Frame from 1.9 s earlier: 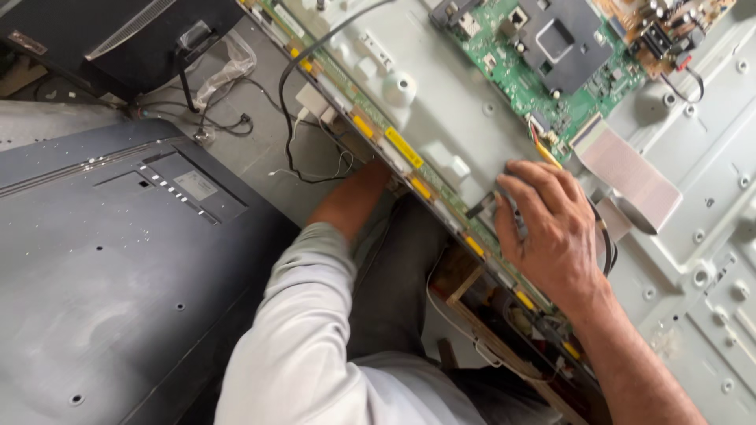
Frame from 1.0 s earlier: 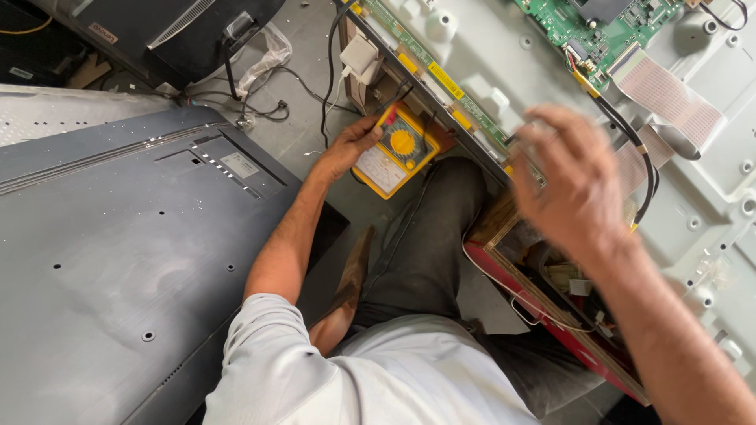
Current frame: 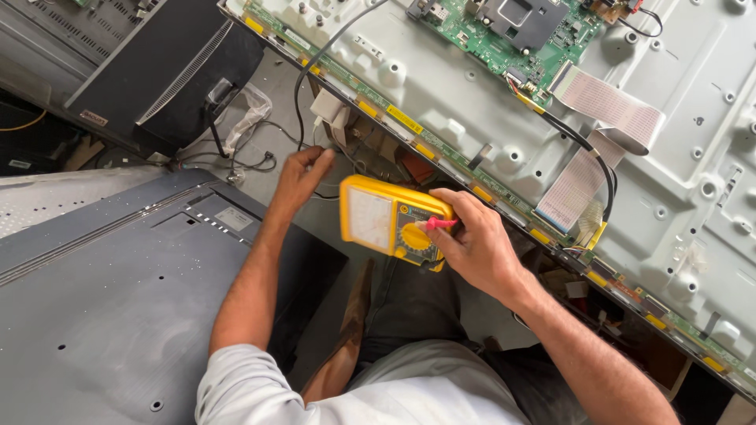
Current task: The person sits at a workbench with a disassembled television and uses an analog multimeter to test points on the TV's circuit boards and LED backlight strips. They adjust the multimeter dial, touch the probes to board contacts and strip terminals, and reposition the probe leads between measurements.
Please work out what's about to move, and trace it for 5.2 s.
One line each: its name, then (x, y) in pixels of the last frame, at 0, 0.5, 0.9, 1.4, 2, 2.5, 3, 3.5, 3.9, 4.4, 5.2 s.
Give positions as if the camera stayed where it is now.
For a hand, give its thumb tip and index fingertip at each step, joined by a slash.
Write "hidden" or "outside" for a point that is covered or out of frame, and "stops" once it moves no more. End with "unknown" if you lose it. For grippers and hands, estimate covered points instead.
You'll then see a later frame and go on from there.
yellow analog multimeter: (396, 222) (466, 96) (570, 16) (521, 51) (521, 53) (517, 53) (509, 57) (522, 60) stops
red test probe with lead: hidden hidden (444, 188) (448, 187) (454, 215) (433, 207) (384, 189) (433, 239) (407, 268) (465, 203) (325, 240)
black test probe with lead: hidden hidden (462, 171) (463, 195) (470, 189) (465, 181) (411, 208) (448, 237) (407, 261) (488, 210) (369, 197)
left hand: (338, 143)/(342, 159) (451, 214)/(453, 187) (431, 219)/(442, 202) (422, 228)/(435, 214) (434, 270)/(443, 255) (393, 224)/(400, 220) (339, 213)/(349, 202) (402, 227)/(410, 214) (398, 226)/(404, 213) (398, 192)/(399, 181) (307, 249)/(348, 229)
right hand: (427, 226)/(435, 192) (510, 177)/(487, 147) (566, 74)/(551, 62) (525, 107)/(517, 102) (528, 95)/(528, 76) (515, 97)/(521, 86) (493, 87)/(523, 82) (463, 165)/(469, 121) (428, 296)/(420, 230) (572, 230)/(561, 215) (435, 253)/(433, 197)

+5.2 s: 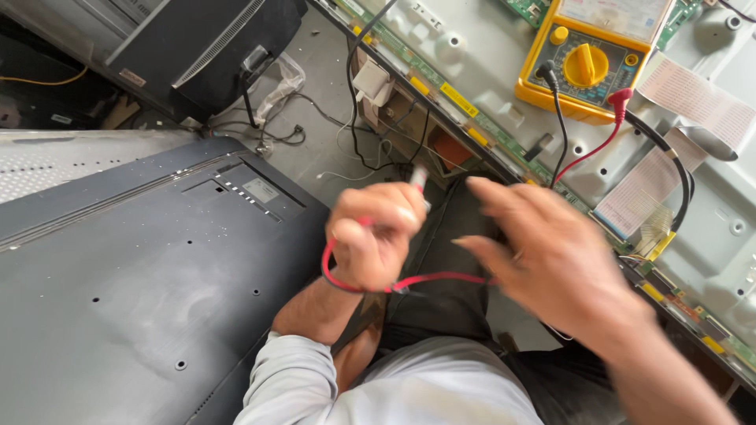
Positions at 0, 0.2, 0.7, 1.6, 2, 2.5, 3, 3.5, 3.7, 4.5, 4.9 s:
red test probe with lead: (366, 224) (325, 278) (414, 264) (389, 174) (409, 175) (430, 198) (440, 199) (438, 191) (439, 180) (440, 155) (440, 161)
black test probe with lead: (416, 183) (386, 218) (440, 273) (450, 283) (511, 265) (548, 222) (549, 218) (554, 194) (566, 167) (560, 151) (552, 160)
left hand: (348, 231)/(389, 214) (335, 271)/(404, 269) (409, 282)/(445, 247) (418, 167)/(428, 133) (453, 163)/(453, 145) (481, 186)/(477, 155) (485, 184)/(484, 157) (476, 164)/(469, 145) (478, 156)/(473, 136) (481, 137)/(476, 121) (481, 146)/(477, 130)
right hand: (474, 247)/(479, 188) (422, 252)/(405, 216) (432, 264)/(428, 239) (473, 267)/(486, 258) (532, 209)/(536, 197) (515, 185)/(522, 166) (514, 186)/(514, 167) (522, 163)/(533, 147) (520, 151)/(527, 136) (522, 131)/(526, 121) (521, 143)/(525, 133)

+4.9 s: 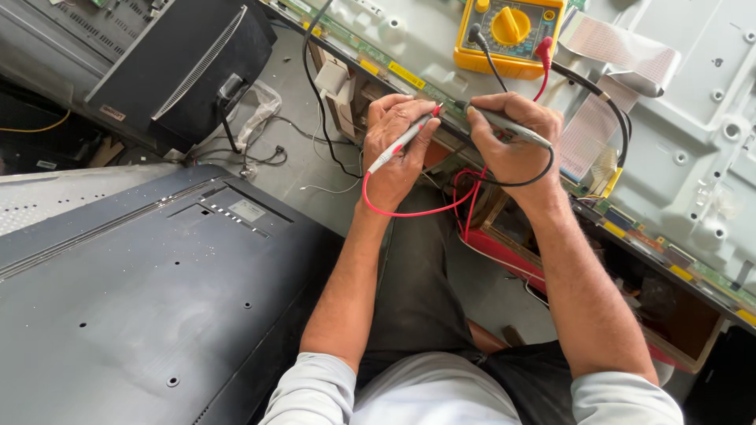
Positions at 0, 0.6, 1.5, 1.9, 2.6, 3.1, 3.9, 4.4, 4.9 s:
red test probe with lead: (403, 139) (408, 143) (408, 143) (407, 143) (407, 143) (401, 116) stops
black test probe with lead: (506, 124) (507, 129) (502, 129) (499, 128) (499, 127) (500, 136) (496, 138) stops
right hand: (474, 113)/(477, 103) (473, 116)/(475, 105) (469, 117)/(472, 104) (469, 118)/(471, 103) (470, 118)/(472, 102) (468, 122)/(470, 108) stops

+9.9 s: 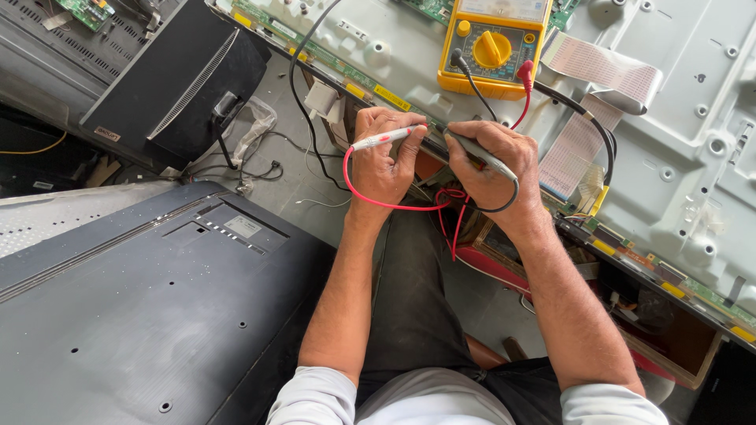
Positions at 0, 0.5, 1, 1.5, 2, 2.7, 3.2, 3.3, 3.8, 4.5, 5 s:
red test probe with lead: (387, 137) (383, 135) (387, 138) (393, 137) (345, 144) (324, 134) (334, 138) (332, 138) (330, 125) (328, 112) (329, 112)
black test probe with lead: (482, 153) (486, 152) (485, 155) (488, 155) (492, 152) (402, 123) (474, 83) (470, 85) (429, 70) (425, 86) (421, 87)
left hand: (427, 128)/(422, 119) (425, 128)/(421, 119) (428, 129)/(423, 121) (430, 129)/(424, 122) (375, 117)/(372, 104) (332, 115)/(326, 89) (349, 117)/(348, 95) (346, 117)/(343, 95) (353, 102)/(347, 87) (351, 90)/(350, 80) (354, 90)/(351, 80)
right hand: (451, 142)/(454, 127) (456, 140)/(459, 127) (455, 141)/(458, 130) (456, 139)/(458, 127) (460, 136)/(462, 125) (390, 115)/(375, 83) (428, 78)/(421, 72) (424, 81)/(421, 75) (392, 67)/(392, 57) (389, 82)/(389, 70) (387, 82)/(386, 71)

